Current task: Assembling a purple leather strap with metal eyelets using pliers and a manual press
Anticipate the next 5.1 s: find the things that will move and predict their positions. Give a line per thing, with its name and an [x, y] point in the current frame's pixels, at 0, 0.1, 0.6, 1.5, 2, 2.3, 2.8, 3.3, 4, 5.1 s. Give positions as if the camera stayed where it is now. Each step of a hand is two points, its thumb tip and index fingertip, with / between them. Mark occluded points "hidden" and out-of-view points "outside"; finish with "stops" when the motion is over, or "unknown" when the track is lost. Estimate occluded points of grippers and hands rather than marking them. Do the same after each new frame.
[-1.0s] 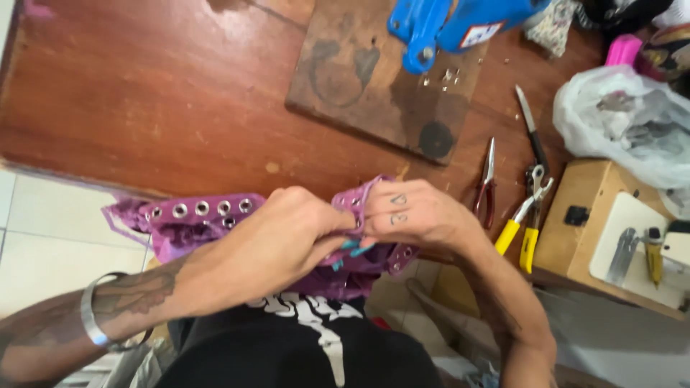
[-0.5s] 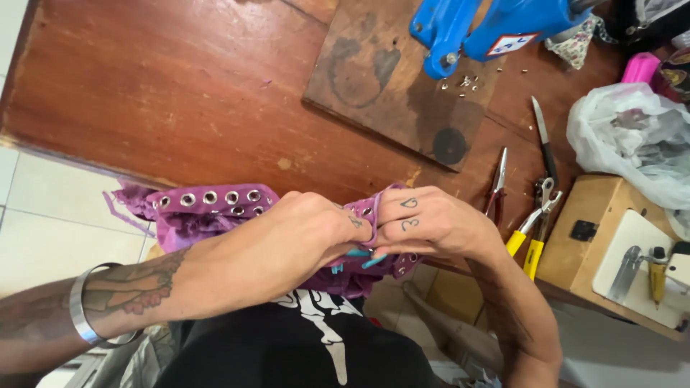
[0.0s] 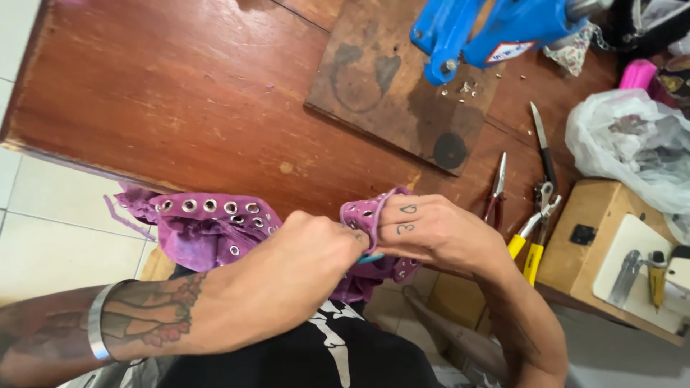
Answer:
purple eyelet-studded strap garment: [359, 217] [359, 216] [361, 210] [390, 188] [419, 195] [413, 203] [404, 202] [405, 206] [381, 180] [365, 183]
left hand: [317, 258]/[338, 265] [337, 251]/[337, 263] [366, 247]/[345, 256] [394, 204]/[389, 217] [409, 217]/[405, 225] [407, 223]/[392, 234] [393, 234]/[395, 235] [401, 231]/[404, 234] [380, 183]/[384, 186] [374, 188]/[368, 190]
right hand: [373, 254]/[393, 246] [372, 253]/[395, 246] [373, 253]/[380, 240] [465, 134]/[478, 142] [446, 210]/[439, 217] [436, 212]/[431, 219] [423, 215]/[422, 220] [417, 230]/[422, 221] [464, 191]/[469, 176] [425, 204]/[429, 206]

